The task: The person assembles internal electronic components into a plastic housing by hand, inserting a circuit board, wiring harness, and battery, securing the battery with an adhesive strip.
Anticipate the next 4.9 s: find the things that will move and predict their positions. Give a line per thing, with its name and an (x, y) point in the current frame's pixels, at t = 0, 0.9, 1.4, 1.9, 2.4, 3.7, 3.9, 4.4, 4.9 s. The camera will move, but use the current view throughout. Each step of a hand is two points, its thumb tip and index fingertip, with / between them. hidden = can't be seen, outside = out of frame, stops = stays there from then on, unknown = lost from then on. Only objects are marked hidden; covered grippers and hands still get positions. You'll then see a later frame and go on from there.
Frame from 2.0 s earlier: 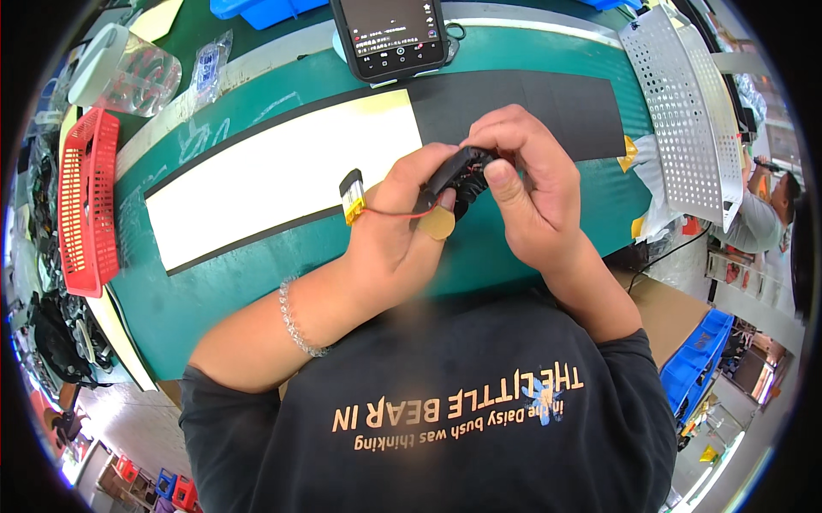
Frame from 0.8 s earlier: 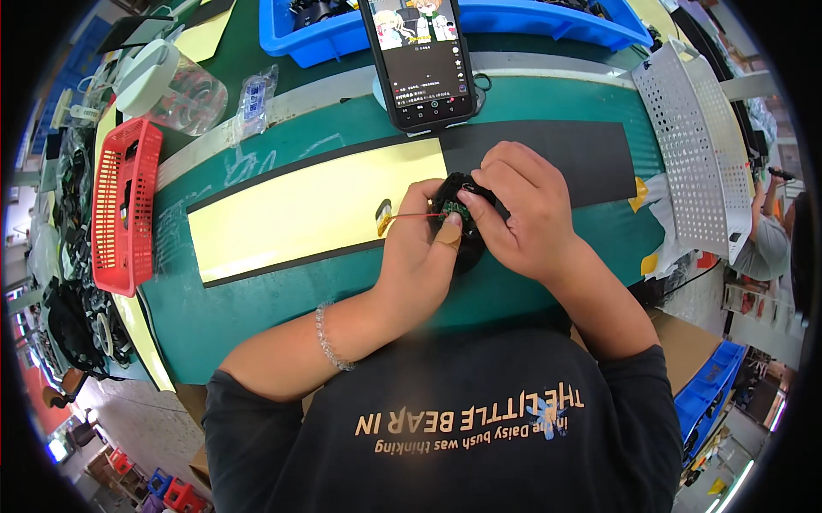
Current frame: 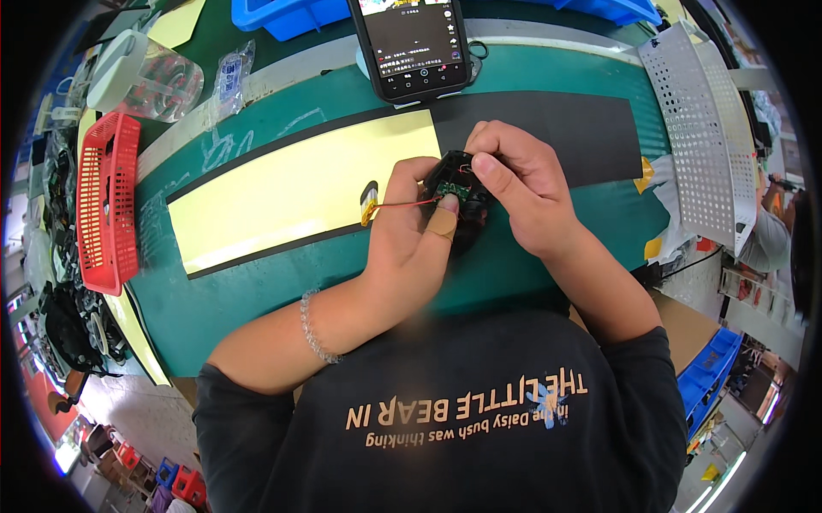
black plastic housing with circuit board: (460, 192) (458, 184) (494, 222) (479, 205) (509, 243) (503, 249) (505, 251) (524, 276) (514, 257)
small silver battery with yellow tape: (369, 203) (365, 196) (398, 206) (394, 195) (418, 212) (544, 178) (545, 175) (514, 230) (528, 262)
long yellow and black adhesive sheet: (405, 167) (405, 167) (408, 187) (408, 188) (399, 192) stops
left hand: (452, 199)/(448, 166) (449, 193)/(443, 164) (476, 228)/(483, 198) (471, 206)/(474, 182) (483, 242)/(500, 223) (484, 251)/(494, 212) (482, 254)/(501, 227) (488, 292)/(536, 263) (491, 302)/(543, 294)
right hand: (474, 157)/(471, 173) (489, 135)/(483, 116) (488, 109)/(498, 94) (488, 105)/(508, 97) (465, 161)/(457, 159) (530, 196)/(536, 170) (530, 185)/(531, 169) (522, 196)/(498, 193) (485, 194)/(459, 188)

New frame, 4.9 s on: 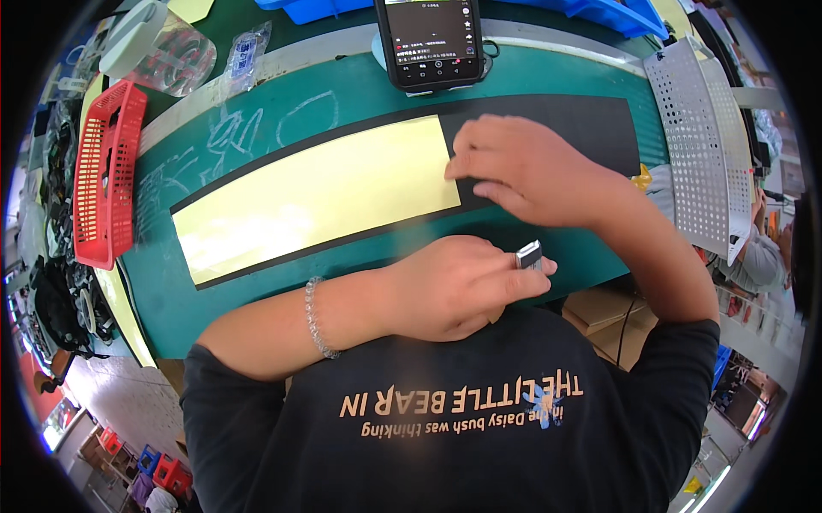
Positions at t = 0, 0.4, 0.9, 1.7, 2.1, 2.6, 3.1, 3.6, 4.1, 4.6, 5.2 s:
black plastic housing with circuit board: (516, 249) (509, 233) (509, 246) (499, 233) (498, 231) (497, 231) (496, 231) (504, 235) hidden hidden hidden
small silver battery with yellow tape: (529, 254) (492, 183) (500, 190) hidden hidden hidden hidden (487, 181) (504, 218) (509, 223) (505, 229)
long yellow and black adhesive sheet: (406, 168) (399, 168) (407, 191) (405, 194) (408, 194) (416, 187) stops
black adhesive foam strip: hidden hidden hidden hidden hidden (471, 143) (500, 135) (551, 185) (539, 215) (542, 219) (538, 224)
left hand: (490, 293)/(544, 285) (474, 242)/(528, 205) (481, 253)/(525, 220) (486, 240)/(514, 204) (487, 235)/(513, 204) (488, 236)/(513, 201) (485, 237)/(510, 201) (479, 245)/(515, 206) (491, 270)/(534, 249) (480, 260)/(534, 254) (484, 264)/(532, 262)
right hand: (490, 187)/(465, 179) (479, 150)/(459, 115) (475, 164)/(455, 144) (478, 156)/(457, 151) (482, 156)/(455, 152) (488, 159)/(467, 149) (519, 130)/(511, 118) (569, 177)/(568, 174) (540, 215)/(564, 209) (534, 224)/(562, 217) (527, 232)/(556, 222)

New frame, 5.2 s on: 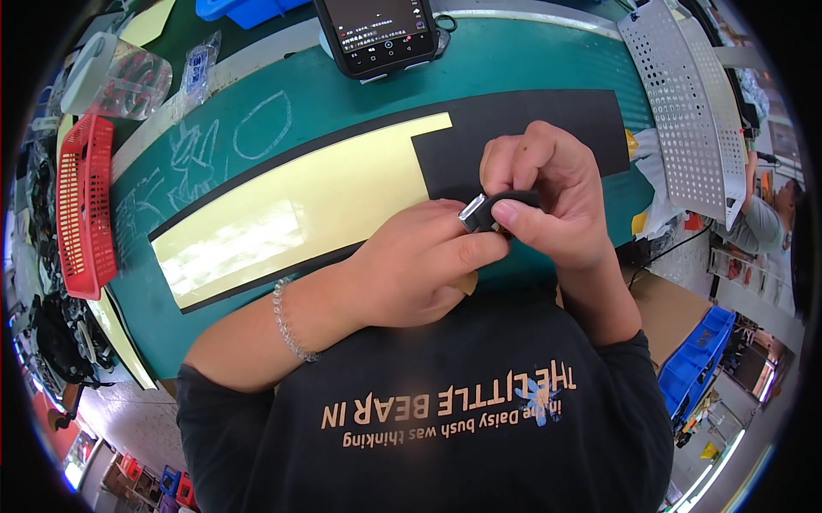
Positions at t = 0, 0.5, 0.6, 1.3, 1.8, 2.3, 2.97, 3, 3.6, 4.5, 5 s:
black plastic housing with circuit board: hidden hidden hidden hidden hidden hidden hidden hidden (453, 193) (452, 189) (414, 148)
small silver battery with yellow tape: (474, 212) (468, 205) (473, 210) (486, 231) (487, 277) (481, 278) (488, 296) (489, 300) (502, 178) (528, 145) (477, 164)
black adhesive foam strip: (509, 203) (504, 187) (502, 193) (518, 216) (500, 255) (482, 265) (498, 288) (500, 292) (512, 181) hidden hidden
left hand: (459, 250)/(509, 245) (466, 254)/(506, 243) (473, 265)/(500, 250) (467, 257)/(505, 259) (490, 302)/(511, 294) (488, 305)/(498, 293) (482, 315)/(488, 314) (483, 315)/(489, 317) (442, 199)/(443, 149) (463, 193)/(466, 154) (419, 167)/(410, 131)
right hand: (497, 212)/(530, 198) (488, 198)/(494, 159) (489, 207)/(476, 185) (503, 235)/(497, 222) (515, 267)/(482, 267) (500, 293)/(496, 261) (505, 323)/(493, 290) (506, 325)/(493, 293) (519, 186)/(499, 158) (510, 146)/(507, 130) (473, 177)/(481, 164)

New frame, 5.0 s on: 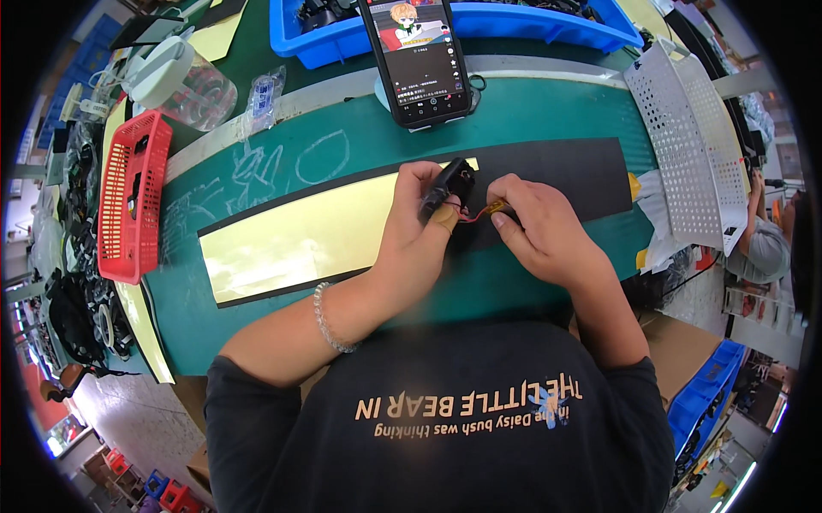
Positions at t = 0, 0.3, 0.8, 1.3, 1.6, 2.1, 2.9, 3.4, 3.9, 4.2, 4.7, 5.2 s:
black plastic housing with circuit board: (450, 190) (456, 188) (472, 205) (458, 203) (456, 207) (461, 199) (465, 209) (472, 208) (468, 211) (464, 210) (480, 218) (490, 231)
small silver battery with yellow tape: (500, 205) hidden hidden hidden hidden (492, 189) (486, 193) (481, 188) (467, 171) (464, 169) (488, 202) (485, 234)
left hand: (453, 206)/(447, 176) (457, 203)/(452, 178) (470, 209)/(473, 186) (471, 205)/(472, 179) (475, 209)/(473, 182) (462, 200)/(451, 181) (482, 209)/(480, 195) (480, 211)/(482, 192) (464, 202)/(480, 180) (458, 196)/(477, 180) (481, 221)/(482, 202) (469, 245)/(478, 213)
right hand: (496, 216)/(503, 205) (512, 191)/(496, 167) (509, 167)/(493, 149) (457, 190)/(462, 174) (461, 184)/(464, 166) (486, 198)/(493, 181) (491, 201)/(497, 188) (503, 194)/(503, 182) (485, 175)/(487, 168) (482, 178)/(479, 168) (496, 208)/(499, 187) (495, 240)/(493, 219)

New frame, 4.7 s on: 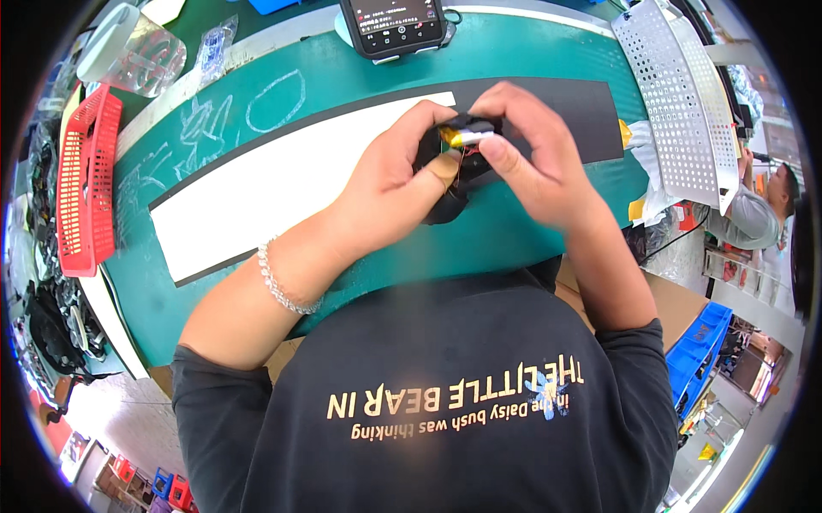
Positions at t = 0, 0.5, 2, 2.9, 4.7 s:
black plastic housing with circuit board: (459, 154) (472, 168) (712, 50) hidden hidden
small silver battery with yellow tape: (467, 135) (466, 172) hidden hidden hidden
left hand: (460, 157)/(460, 137) (447, 187)/(456, 149) (462, 194)/(468, 141) (473, 189)/(477, 167) (469, 159)/(464, 113)
right hand: (479, 140)/(481, 118) (480, 176)/(475, 154) (727, 49)/(731, 49) outside (476, 56)/(490, 41)

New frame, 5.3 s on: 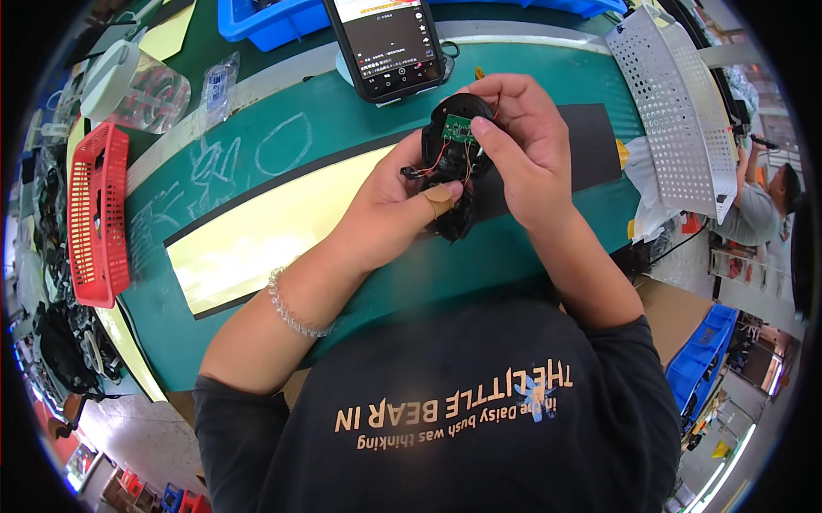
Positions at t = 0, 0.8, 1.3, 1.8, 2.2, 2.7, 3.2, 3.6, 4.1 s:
black plastic housing with circuit board: (457, 154) (448, 148) (444, 174) (448, 208) (447, 176) (441, 175) (452, 171) (439, 163) (431, 161)
left hand: (457, 189)/(457, 136) (447, 171)/(420, 111) (445, 175)/(432, 121) (462, 212)/(480, 192) (457, 200)/(467, 166) (464, 193)/(459, 152) (462, 188)/(463, 154) (451, 163)/(467, 152) (430, 153)/(444, 141)
right hand: (472, 123)/(472, 90) (476, 130)/(477, 108) (485, 151)/(457, 130) (455, 177)/(436, 152) (466, 160)/(459, 134) (471, 168)/(441, 133) (467, 152)/(465, 130) (471, 162)/(457, 145) (492, 157)/(470, 145)

